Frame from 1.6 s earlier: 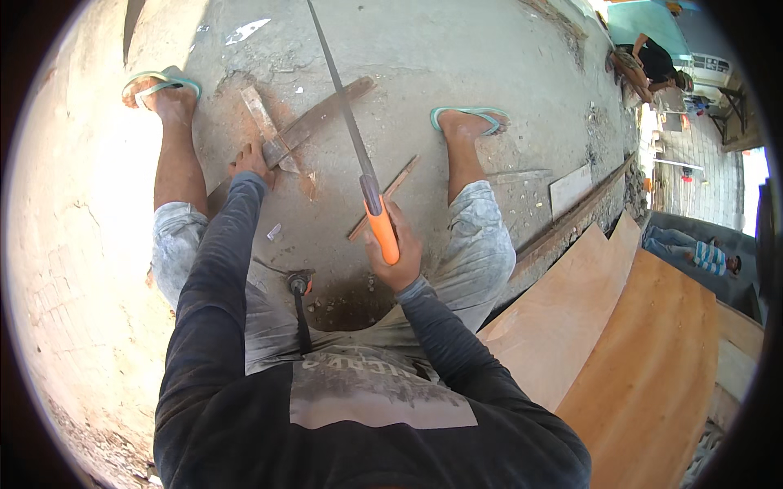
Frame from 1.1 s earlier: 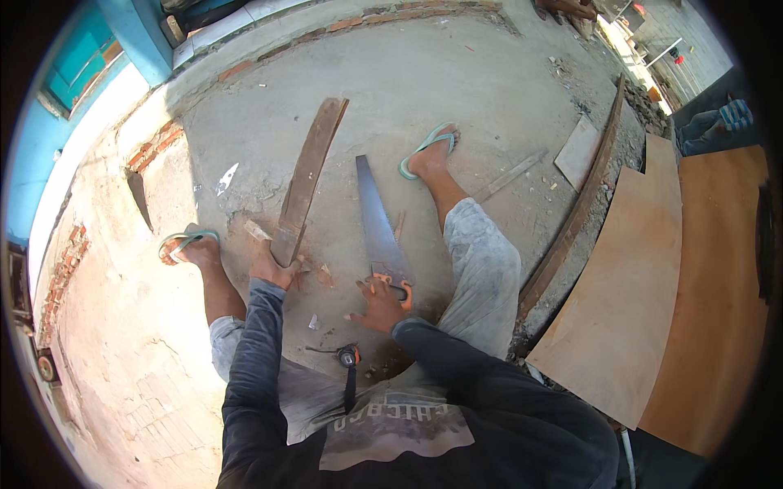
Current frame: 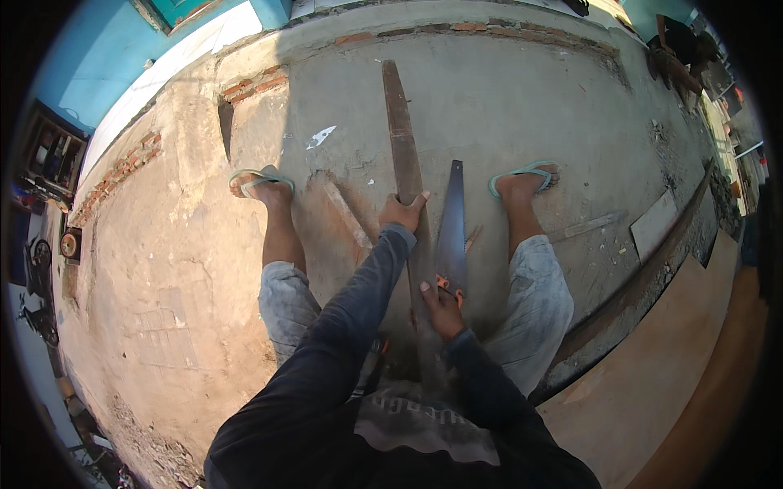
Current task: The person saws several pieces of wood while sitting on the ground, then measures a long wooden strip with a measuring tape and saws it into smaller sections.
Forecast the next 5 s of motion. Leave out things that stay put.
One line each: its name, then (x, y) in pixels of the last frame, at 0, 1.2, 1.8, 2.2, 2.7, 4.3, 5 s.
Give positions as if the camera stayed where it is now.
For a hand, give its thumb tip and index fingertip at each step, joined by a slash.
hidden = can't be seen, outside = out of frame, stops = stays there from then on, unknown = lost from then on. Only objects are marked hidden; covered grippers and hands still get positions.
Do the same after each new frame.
hand saw with orange handle: (451, 238) (451, 238) (451, 238) (451, 238) (451, 238) (410, 214) (370, 258)
medium-length dark wooden beam: (416, 238) (448, 221) (273, 296) (272, 286) (327, 304) (333, 252) (311, 282)
short dark wooden offcut: (394, 92) (356, 195) (356, 195) (355, 202) (607, 229) (583, 264) (583, 264)
left hand: (427, 195)/(401, 203) (449, 292)/(425, 243) (282, 309)/(265, 270) (262, 314)/(247, 277) (347, 307)/(319, 270) (344, 254)/(328, 252) (348, 245)/(332, 251)
right hand: (426, 284)/(420, 295) (422, 292)/(430, 269) (391, 220)/(388, 195) (384, 203)/(379, 188) (588, 234)/(608, 238) (422, 276)/(433, 251) (399, 297)/(400, 271)

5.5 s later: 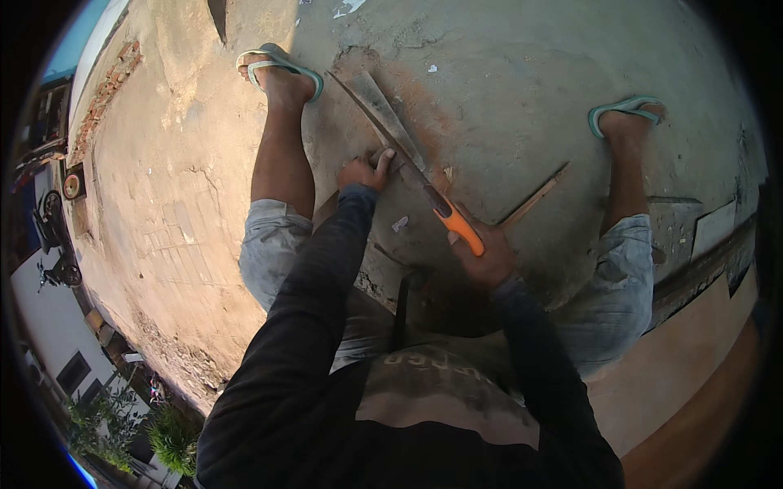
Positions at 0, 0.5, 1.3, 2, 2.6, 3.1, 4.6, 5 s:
hand saw with orange handle: (414, 169) (434, 163) (410, 164) (416, 175) (429, 177) (408, 177) (439, 168) (442, 169)
medium-length dark wooden beam: (333, 205) (378, 162) (374, 169) (376, 168) (380, 161) (385, 153) (370, 155) (369, 154)
left hand: (394, 153)/(367, 155) (397, 167)/(367, 158) (393, 173)/(371, 158) (392, 169)/(371, 157) (396, 162)/(371, 148) (395, 168)/(376, 155) (387, 142)/(372, 149) (389, 143)/(374, 148)
right hand: (453, 237)/(455, 205) (465, 241)/(469, 206) (448, 238)/(448, 203) (453, 240)/(454, 206) (473, 253)/(473, 219) (453, 236)/(450, 200) (466, 238)/(468, 217) (470, 236)/(466, 219)

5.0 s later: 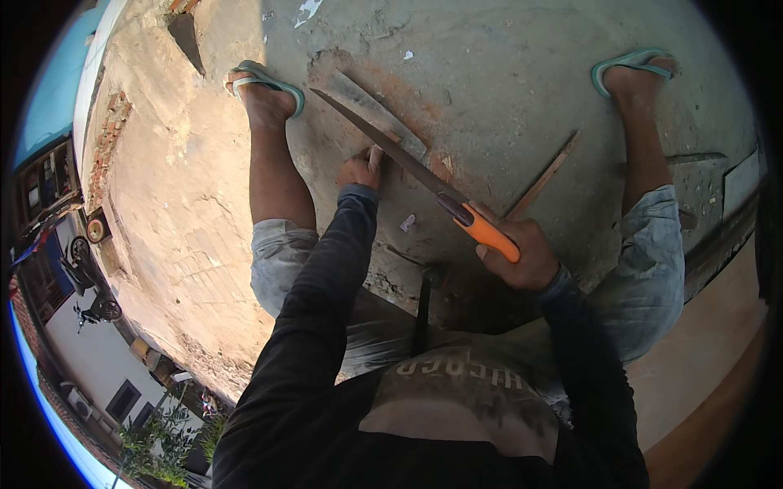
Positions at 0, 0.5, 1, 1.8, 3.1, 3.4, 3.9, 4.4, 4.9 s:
hand saw with orange handle: (418, 171) (395, 147) (413, 165) (423, 145) (498, 218) stops
medium-length dark wooden beam: (365, 156) (365, 156) (364, 156) (366, 157) outside outside outside outside hidden
right hand: (470, 235)/(466, 214) (461, 210)/(461, 201) (472, 230)/(476, 223) (499, 191)/(489, 182) (461, 286)/(485, 234) (468, 288)/(488, 244) (464, 287)/(481, 253) (468, 316)/(501, 273) (687, 292)/(689, 262)

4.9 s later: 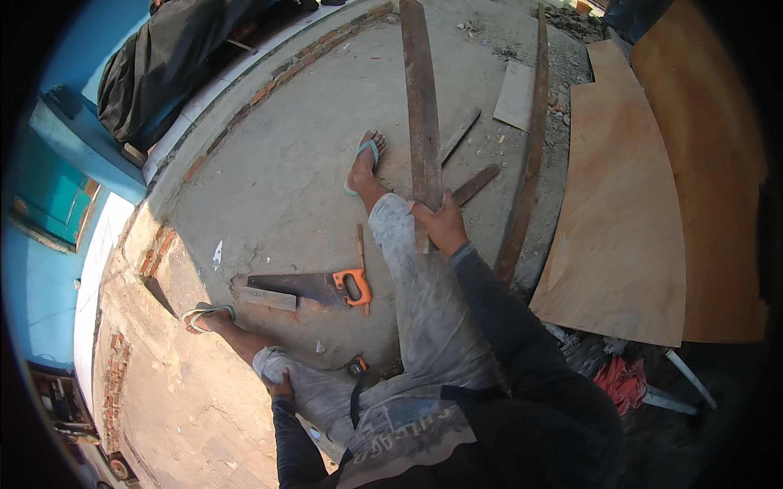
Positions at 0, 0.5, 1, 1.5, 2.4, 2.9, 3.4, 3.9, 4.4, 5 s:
medium-length dark wooden beam: (422, 122) (464, 179) (460, 164) stops
long wooden strip: (532, 153) (532, 153) (532, 153) (539, 152) (537, 135) (506, 126) (493, 135) (490, 135) (468, 152) (426, 222)
left hand: (284, 371)/(258, 373) (284, 368)/(260, 373) (288, 364)/(263, 369) (389, 347)/(383, 341) (391, 346)/(388, 345) (384, 349)/(382, 350) (375, 340)/(374, 339) (449, 242)/(416, 214) (327, 358)/(345, 346) (286, 439)/(289, 426)
right hand: (414, 205)/(428, 196) (451, 233)/(463, 234) (472, 241)/(495, 224) (485, 298)/(513, 294) (497, 252)/(488, 256) (450, 220)/(439, 225) (447, 220)/(436, 225) (375, 295)/(386, 301) (453, 240)/(434, 238) (440, 226)/(408, 234)

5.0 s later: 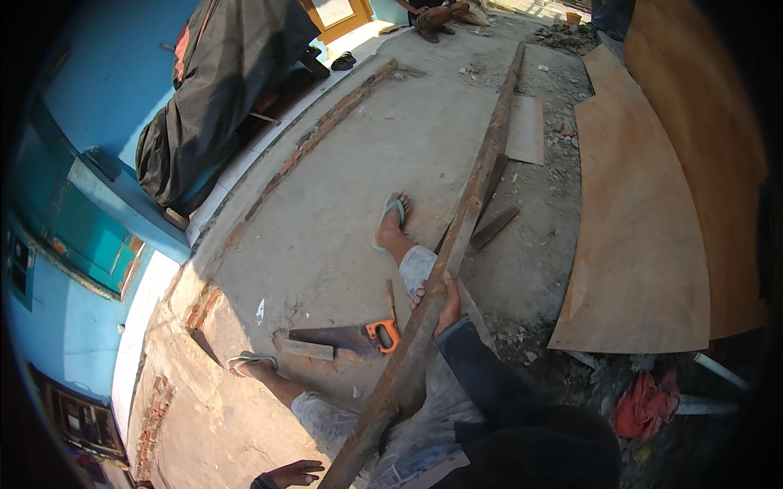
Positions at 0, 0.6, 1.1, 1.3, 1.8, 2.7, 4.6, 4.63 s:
long wooden strip: (443, 269) (432, 282) (366, 302) (359, 346) (333, 462) (332, 395) (380, 354) (379, 355)
left hand: (315, 469)/(320, 459) (431, 319)/(416, 303) (286, 458)/(283, 433) outside/(269, 482) outside (337, 375)/(312, 348) (354, 446)/(354, 443) (355, 447)/(354, 442)
right hand: (451, 271)/(423, 281) (367, 398)/(364, 404) (469, 220)/(464, 228) (452, 201)/(449, 211) (450, 216)/(440, 225) (330, 407)/(331, 406) (378, 342)/(378, 344) (378, 343)/(378, 345)

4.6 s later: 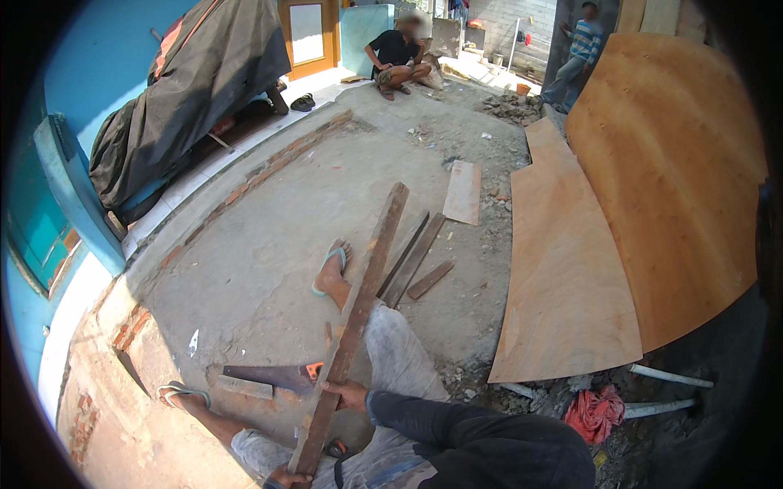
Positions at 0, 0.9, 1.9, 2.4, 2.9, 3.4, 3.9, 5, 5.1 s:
long wooden strip: (328, 391) (303, 421) (230, 441) (252, 448) (246, 421) stops
orange and black tape measure: (335, 449) (335, 449) (335, 449) (336, 451) (311, 427) (297, 396) (280, 384) (233, 410) (233, 410)
left hand: (312, 484)/(309, 480) (319, 448)/(281, 428) (228, 465)/(222, 461) (261, 470)/(238, 459) (233, 453)/(217, 435) (315, 419)/(293, 372) (292, 388)/(289, 379) (241, 407)/(242, 413) (241, 407)/(241, 413)
right hand: (322, 381)/(319, 385) (312, 394)/(307, 392) (343, 397)/(345, 391) (347, 449)/(334, 439) (314, 436)/(313, 419) (307, 390)/(295, 381) (315, 349)/(316, 351) (305, 327)/(306, 314) (306, 329)/(307, 316)

